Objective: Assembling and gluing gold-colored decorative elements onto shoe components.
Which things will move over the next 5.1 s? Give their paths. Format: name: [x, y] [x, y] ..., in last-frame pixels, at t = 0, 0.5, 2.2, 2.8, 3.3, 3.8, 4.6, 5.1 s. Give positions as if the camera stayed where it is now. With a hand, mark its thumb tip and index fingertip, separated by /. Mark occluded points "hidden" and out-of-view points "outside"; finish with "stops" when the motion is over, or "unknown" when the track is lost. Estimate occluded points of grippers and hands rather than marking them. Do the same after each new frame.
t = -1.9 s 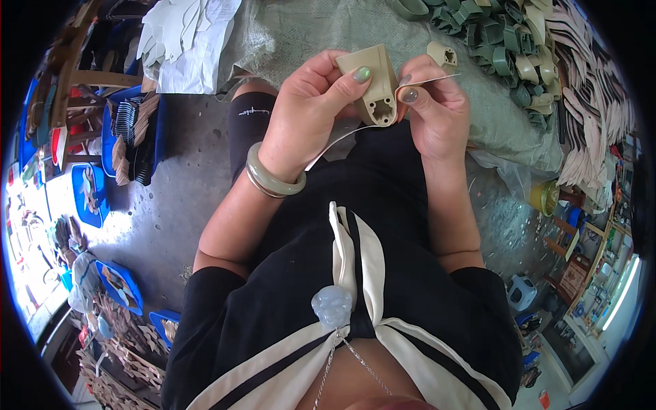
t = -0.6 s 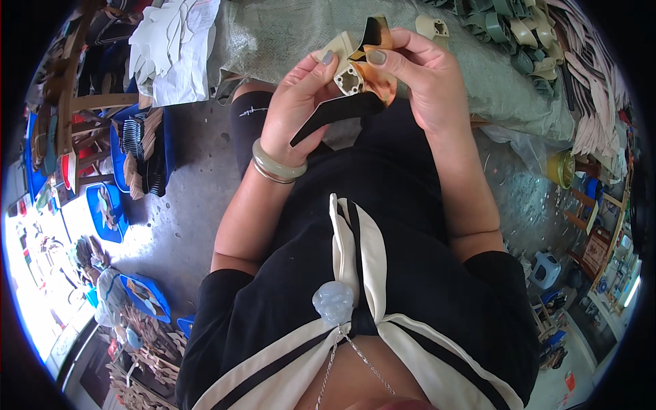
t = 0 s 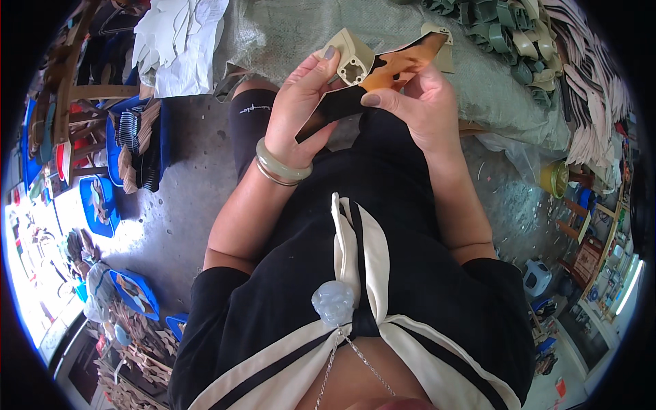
beige plastic shoe heel: [351, 57] [352, 68] [373, 96] [377, 106] [364, 105] [358, 110] [337, 102] [324, 86]
gold foil heel cover: [379, 78] [375, 95] [395, 104] [394, 113] [384, 99] [383, 121] [354, 97] [330, 89]
left hand: [332, 51]/[347, 51] [334, 58]/[349, 59] [362, 87]/[369, 79] [370, 106]/[373, 98] [351, 96]/[359, 90] [342, 91]/[355, 94] [319, 93]/[330, 87] [297, 82]/[315, 70]
right hand: [364, 98]/[376, 62] [374, 95]/[375, 78] [394, 84]/[400, 70] [397, 77]/[391, 74] [375, 99]/[370, 81] [370, 79]/[375, 90] [364, 90]/[360, 98] [344, 109]/[333, 90]

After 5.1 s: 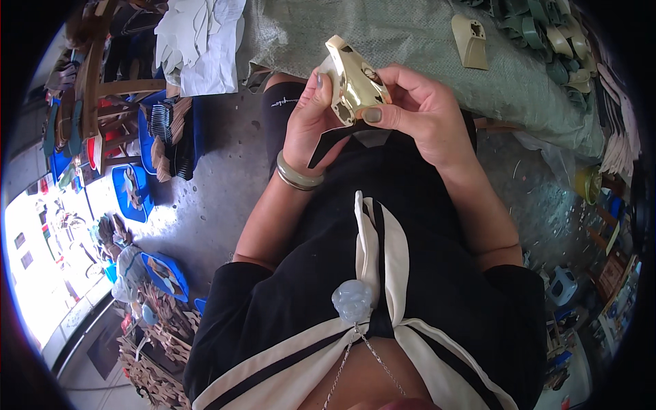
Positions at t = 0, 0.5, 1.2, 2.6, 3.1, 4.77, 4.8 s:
beige plastic shoe heel: [352, 84] [357, 92] [381, 58] [347, 94] [348, 80] [234, 41] [230, 42]
gold foil heel cover: [358, 87] [362, 97] [353, 76] [355, 78] [357, 68] [252, 29] [247, 28]
left hand: [323, 80]/[342, 67] [318, 78]/[359, 73] [299, 43]/[349, 38] [307, 52]/[356, 67] [306, 42]/[354, 59] [177, 41]/[227, 13] [168, 43]/[220, 12]
right hand: [371, 110]/[360, 89] [374, 75]/[369, 86] [423, 49]/[394, 52] [371, 47]/[346, 44] [374, 57]/[353, 36] [296, 48]/outside [306, 21]/outside

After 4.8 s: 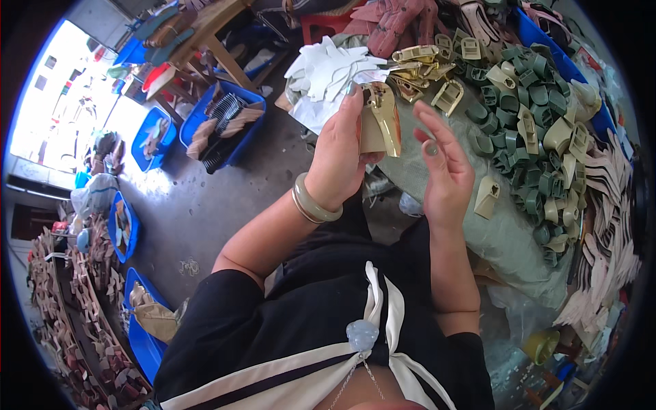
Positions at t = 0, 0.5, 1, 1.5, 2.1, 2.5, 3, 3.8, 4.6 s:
beige plastic shoe heel: [376, 120] [383, 124] [359, 122] [309, 115] [265, 110] [288, 105] [327, 122] [374, 161] [376, 176]
gold foil heel cover: [390, 121] [385, 114] [360, 112] [309, 112] [265, 105] [286, 99] [324, 86] [368, 148] [368, 168]
left hand: [351, 89]/[382, 98] [353, 124]/[377, 96] [324, 107]/[360, 94] [277, 97]/[329, 85] [275, 132]/[273, 96] [274, 118]/[305, 105] [291, 87]/[345, 91] [355, 117]/[391, 143] [354, 131]/[392, 150]
right hand: [422, 143]/[427, 109] [398, 140]/[390, 106] [365, 125]/[368, 106] [309, 109]/[316, 104] [274, 116]/[280, 109] [300, 110]/[306, 108] [356, 116]/[355, 109] [374, 160]/[372, 120] [389, 154]/[371, 138]

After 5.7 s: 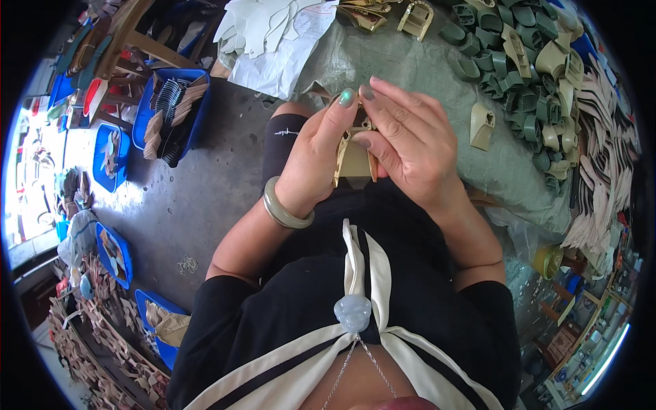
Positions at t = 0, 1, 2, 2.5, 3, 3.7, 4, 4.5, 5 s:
beige plastic shoe heel: [356, 154] [336, 103] [330, 92] [330, 83] [324, 95] [322, 94] [326, 95] [343, 106] [340, 102]
gold foil heel cover: [342, 152] [346, 96] [341, 89] [331, 78] [306, 89] [304, 96] [308, 97] [328, 109] [356, 94]
left hand: [343, 91]/[380, 114] [286, 65]/[346, 71] [282, 61]/[332, 69] [286, 70]/[343, 71] [276, 68]/[337, 70] [271, 70]/[342, 75] [278, 69]/[357, 82] [303, 77]/[376, 98] [289, 78]/[374, 87]
right hand: [363, 139]/[366, 96] [373, 112]/[355, 126] [367, 90]/[350, 116] [345, 119]/[350, 126] [375, 116]/[378, 117] [369, 110]/[351, 139] [362, 109]/[337, 146] [366, 110]/[352, 133] [368, 127]/[361, 166]

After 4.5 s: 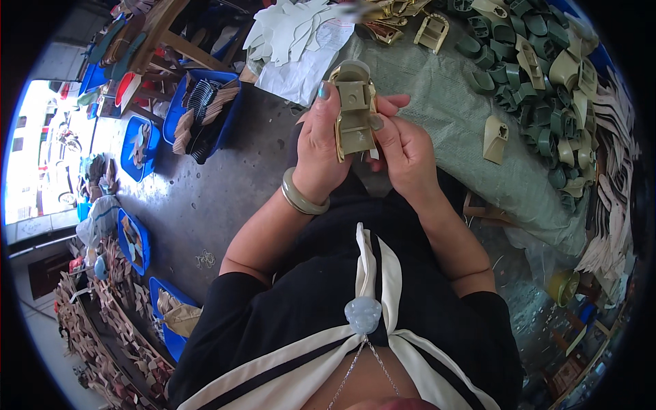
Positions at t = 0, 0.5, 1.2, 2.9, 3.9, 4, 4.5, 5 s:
beige plastic shoe heel: [354, 113] [350, 109] [377, 80] [368, 97] [344, 105] [344, 102] [365, 111] [387, 151]
gold foil heel cover: [340, 115] [365, 102] [392, 77] [367, 94] [342, 103] [343, 101] [364, 109] [403, 153]
left hand: [316, 85]/[385, 106] [303, 86]/[382, 96] [361, 88]/[361, 107] [367, 119]/[352, 92] [344, 124]/[329, 98] [343, 122]/[327, 97] [361, 127]/[347, 104] [392, 153]/[396, 176]
right hand: [375, 117]/[364, 139] [375, 132]/[370, 170] [380, 110]/[381, 143] [362, 109]/[375, 109] [349, 106]/[358, 110] [350, 106]/[358, 110] [369, 114]/[377, 121] [402, 201]/[352, 104]

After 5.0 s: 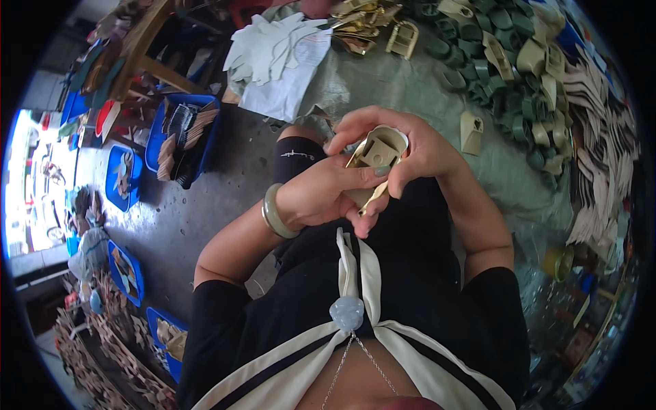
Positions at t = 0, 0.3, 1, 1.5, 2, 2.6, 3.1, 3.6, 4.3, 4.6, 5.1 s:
beige plastic shoe heel: [375, 164] [395, 190] [393, 197] [393, 165] [383, 157] [374, 152] [376, 155] [383, 174] [398, 122] [384, 111] [408, 113]
gold foil heel cover: [390, 164] [409, 193] [384, 181] [400, 138] [387, 128] [380, 123] [386, 135] [391, 170] [406, 117] [394, 106] [421, 105]
hammer with black grip: hidden hidden hidden hidden hidden hidden hidden [586, 159] [586, 159] [575, 149] [608, 186]
left hand: [379, 165]/[385, 185] [398, 194]/[398, 219] [401, 195]/[403, 213] [360, 134]/[414, 164] [363, 132]/[404, 155] [342, 129]/[380, 133] [367, 127]/[390, 154] [375, 139]/[398, 166] [400, 111]/[395, 102] [390, 104]/[379, 83] [401, 131]/[398, 100]
right hand: [395, 208]/[338, 123] [433, 239]/[348, 153] [396, 234]/[361, 146] [427, 126]/[373, 122] [409, 125]/[378, 127] [381, 155]/[372, 121] [380, 168]/[369, 126] [397, 148]/[372, 139] [581, 183]/[585, 178] [570, 172]/[574, 163] [599, 194]/[602, 184]

